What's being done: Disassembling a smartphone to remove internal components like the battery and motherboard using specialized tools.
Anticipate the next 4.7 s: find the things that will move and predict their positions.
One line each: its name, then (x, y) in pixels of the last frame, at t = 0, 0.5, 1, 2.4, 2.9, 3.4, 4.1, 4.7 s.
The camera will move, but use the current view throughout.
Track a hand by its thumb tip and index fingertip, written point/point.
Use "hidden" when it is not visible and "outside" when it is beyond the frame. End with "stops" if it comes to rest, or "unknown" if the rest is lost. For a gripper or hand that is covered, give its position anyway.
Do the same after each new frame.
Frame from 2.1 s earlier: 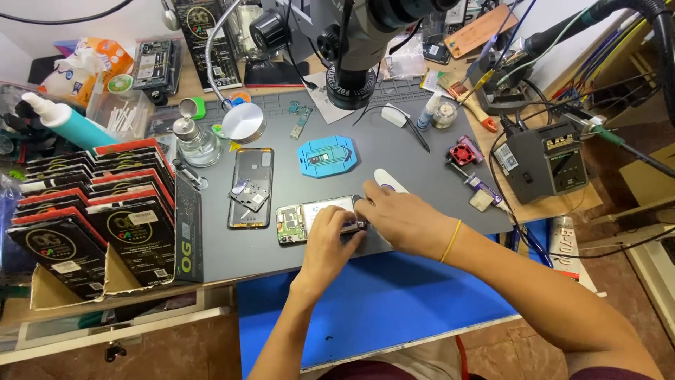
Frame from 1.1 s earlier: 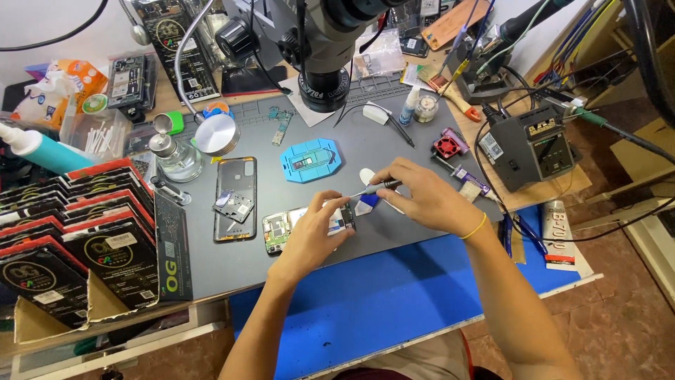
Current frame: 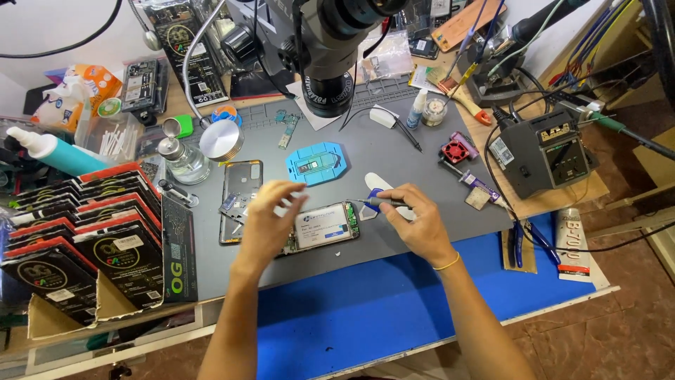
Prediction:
opened smartphone chassis: (316, 228) (316, 228) (316, 228) (302, 230) stops
gray precision screwdriver: (388, 202) (412, 184) (419, 185) stops
left hand: (307, 196)/(308, 186) (272, 190)/(272, 190) (347, 221)/(348, 218) (349, 210)/(345, 208) stops
right hand: (381, 202)/(377, 195) (404, 184)/(404, 178) (416, 188)/(417, 180) stops

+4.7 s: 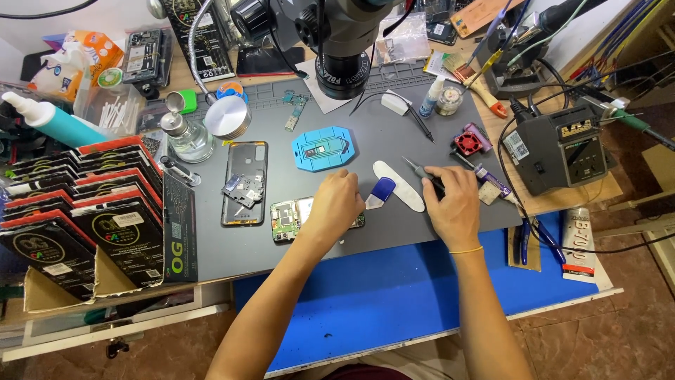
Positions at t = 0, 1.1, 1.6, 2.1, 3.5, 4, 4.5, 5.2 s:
opened smartphone chassis: (308, 217) (307, 216) (316, 215) (316, 215) (313, 217) (316, 218) (324, 194) (312, 184)
white phone battery: hidden hidden (341, 211) (341, 211) (322, 215) (325, 218) (333, 200) (317, 192)
left hand: (353, 198)/(350, 198) (348, 198)/(350, 193) (333, 204)/(344, 189) (336, 201)/(344, 188) (250, 211)/(256, 196) (263, 214)/(262, 195) (286, 223)/(264, 198) (307, 199)/(302, 176)
right hand: (425, 180)/(428, 172) (427, 178)/(427, 172) (368, 209)/(364, 203) (368, 209)/(361, 203) (328, 241)/(326, 187) (330, 190)/(326, 198) (353, 186)/(341, 188) (346, 207)/(338, 196)

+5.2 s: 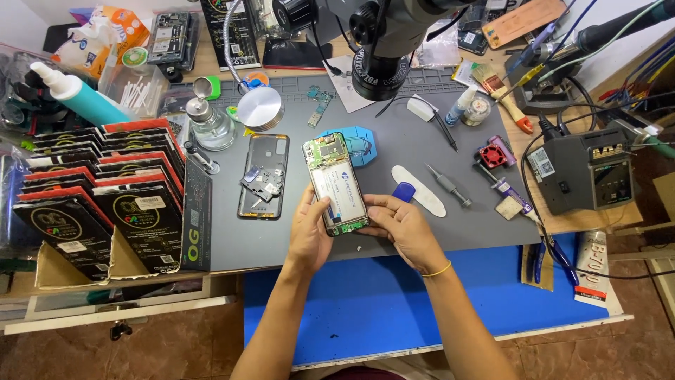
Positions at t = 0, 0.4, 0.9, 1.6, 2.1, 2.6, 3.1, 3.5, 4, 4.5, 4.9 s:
opened smartphone chassis: (335, 184) (338, 188) (342, 191) (346, 193) (343, 192) (344, 191) (336, 186) (338, 187) (349, 183) (354, 183) (355, 184)
white phone battery: (339, 192) (341, 198) (344, 201) (348, 203) (345, 203) (346, 202) (339, 195) (342, 196) (350, 191) (355, 192) (356, 193)
left hand: (328, 198)/(324, 174) (328, 203)/(326, 178) (334, 206)/(332, 180) (337, 208)/(336, 180) (333, 205)/(331, 178) (334, 206)/(333, 178) (331, 202)/(326, 174) (333, 206)/(327, 176) (341, 207)/(331, 173) (284, 212)/(229, 188) (289, 211)/(237, 184)
right hand: (368, 210)/(360, 198) (374, 204)/(368, 195) (386, 142)/(370, 170) (375, 131)/(368, 162) (375, 174)/(366, 163) (370, 182)/(355, 174) (430, 176)/(423, 166) (376, 195)/(367, 186) (374, 196)/(364, 187) (378, 197)/(370, 186) (379, 197)/(370, 187)

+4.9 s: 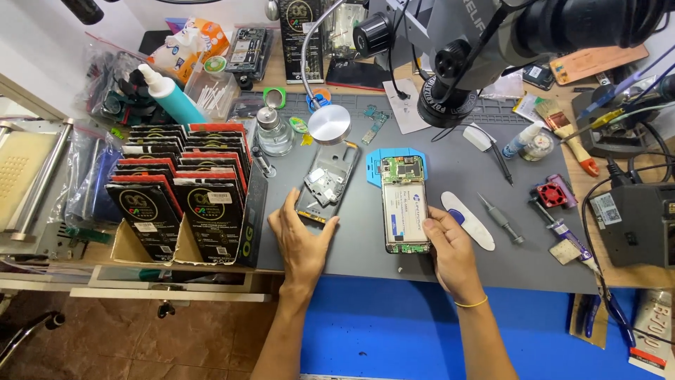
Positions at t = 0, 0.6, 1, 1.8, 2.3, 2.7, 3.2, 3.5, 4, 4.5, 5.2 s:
opened smartphone chassis: (405, 204) (404, 205) (404, 201) (388, 186) (391, 190) stops
white phone battery: (405, 213) (405, 213) (405, 211) (388, 194) stops
left hand: (337, 221)/(293, 190) (343, 221)/(300, 190) (343, 221)/(304, 197) (341, 219)/(301, 204) (342, 217)/(303, 206) (317, 218)/(310, 233) (383, 238)/(371, 196) stops
right hand: (428, 220)/(419, 209) (427, 220)/(419, 208) (426, 219)/(419, 206) (410, 204)/(403, 191) stops

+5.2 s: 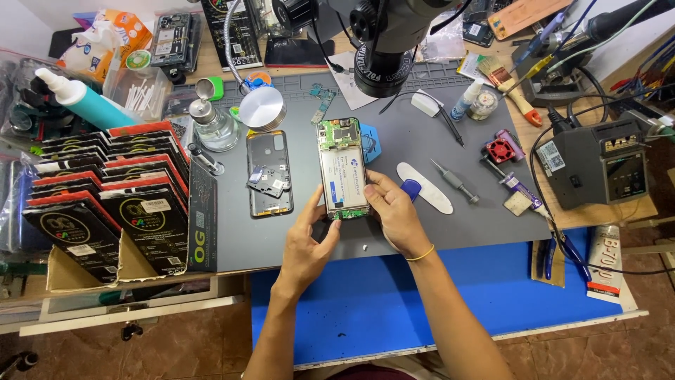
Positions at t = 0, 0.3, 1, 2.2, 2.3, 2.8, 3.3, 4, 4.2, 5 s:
opened smartphone chassis: (343, 169) (342, 168) (324, 182) (317, 186) (317, 186) (317, 187) (315, 188) (319, 205) (316, 210) (314, 212)
white phone battery: (344, 177) (343, 179) (329, 191) (322, 195) (321, 196) (321, 196) (320, 197) (323, 214) (322, 219) (322, 221)
blue-handled pry blade: (410, 189) (410, 189) (404, 197) (375, 216) (375, 216) (373, 217) (373, 208) (371, 211) (369, 215) (413, 200)
left hand: (339, 222)/(322, 182) (339, 225)/(319, 183) (307, 187)/(322, 167) (295, 192)/(317, 169) (294, 192)/(315, 169) (296, 191)/(315, 168) (295, 195)/(316, 173) (284, 196)/(332, 182) (303, 200)/(337, 194) (327, 208)/(332, 179)
right hand: (366, 186)/(358, 171) (366, 186)/(358, 169) (411, 186)/(419, 174) (358, 209)/(367, 206) (358, 209)/(367, 205) (357, 209)/(365, 207) (358, 204)/(360, 200) (360, 205)/(359, 206) (354, 212)/(354, 213) (399, 187)/(413, 179)

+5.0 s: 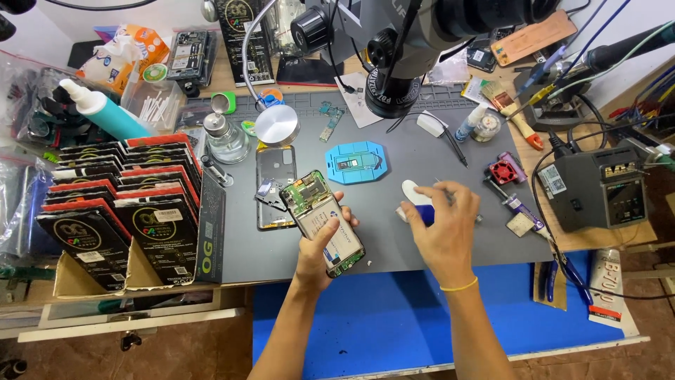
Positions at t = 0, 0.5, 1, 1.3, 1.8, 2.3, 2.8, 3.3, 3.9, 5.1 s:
opened smartphone chassis: (322, 223) (314, 219) (316, 218) (319, 216) (322, 219) (327, 217) (331, 219) (335, 218) (334, 218) (329, 215)
white phone battery: (329, 232) (324, 227) (325, 226) (327, 223) (331, 226) (337, 225) (343, 223) stops
left hand: (335, 219)/(340, 192) (337, 217)/(330, 191) (338, 214)/(330, 189) (336, 216)/(330, 189) (336, 211)/(335, 193) (347, 217)/(348, 203) (324, 210)/(341, 196) (338, 211)/(345, 197) (337, 215)/(345, 197) (323, 213)/(338, 193)
right hand: (405, 201)/(418, 194) (332, 256)/(348, 227) (328, 256)/(352, 227) (328, 246)/(354, 226) (336, 229)/(351, 232) (346, 221)/(351, 231) (356, 205)/(347, 221) (361, 200)/(350, 218) (364, 203)/(352, 218) (365, 208)/(353, 216)

